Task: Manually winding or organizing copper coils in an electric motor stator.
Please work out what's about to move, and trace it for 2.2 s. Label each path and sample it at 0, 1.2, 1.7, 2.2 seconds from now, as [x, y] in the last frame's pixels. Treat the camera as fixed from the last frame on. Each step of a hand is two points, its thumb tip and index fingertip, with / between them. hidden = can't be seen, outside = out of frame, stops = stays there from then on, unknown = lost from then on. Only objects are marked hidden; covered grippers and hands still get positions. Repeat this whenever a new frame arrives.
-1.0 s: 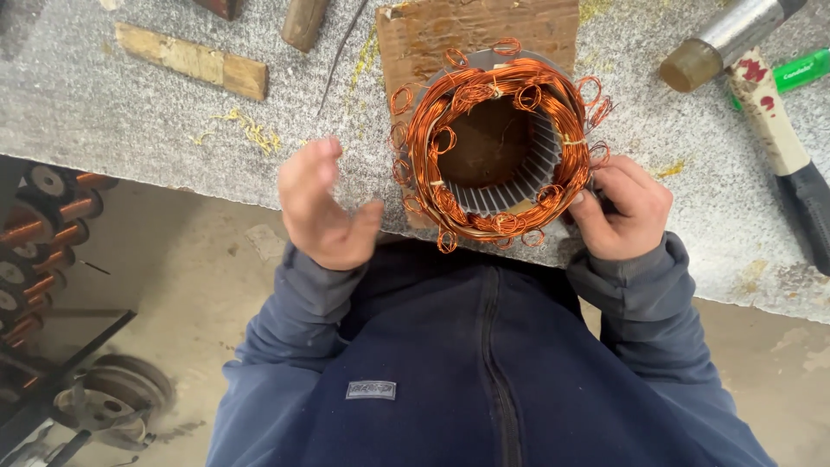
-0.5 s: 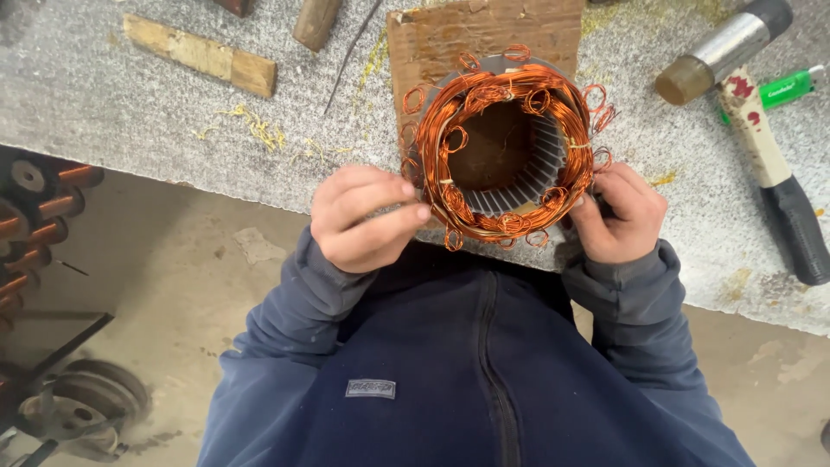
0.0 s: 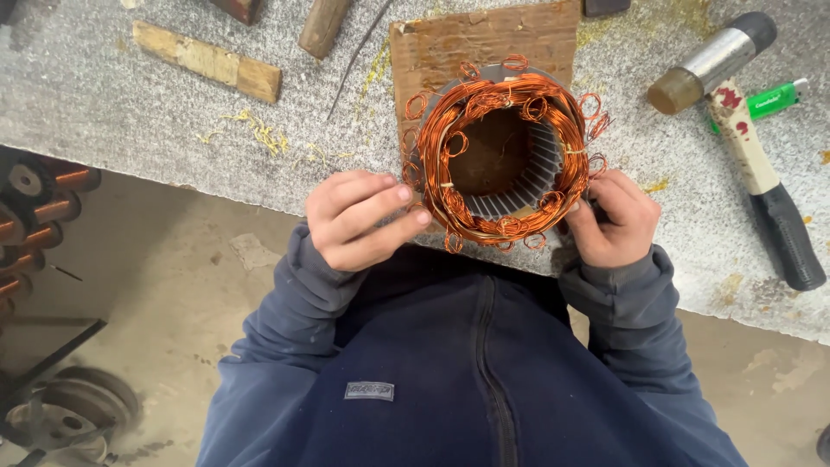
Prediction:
dark metal scissors: [595, 209] [595, 205] [594, 206] [618, 196]
left hand: [412, 209]/[424, 214] [428, 198]/[449, 178] [424, 177]/[427, 157] [403, 136]/[442, 69]
right hand: [569, 196]/[578, 183] [566, 194]/[577, 182] [566, 193]/[578, 180] [586, 209]/[593, 196]

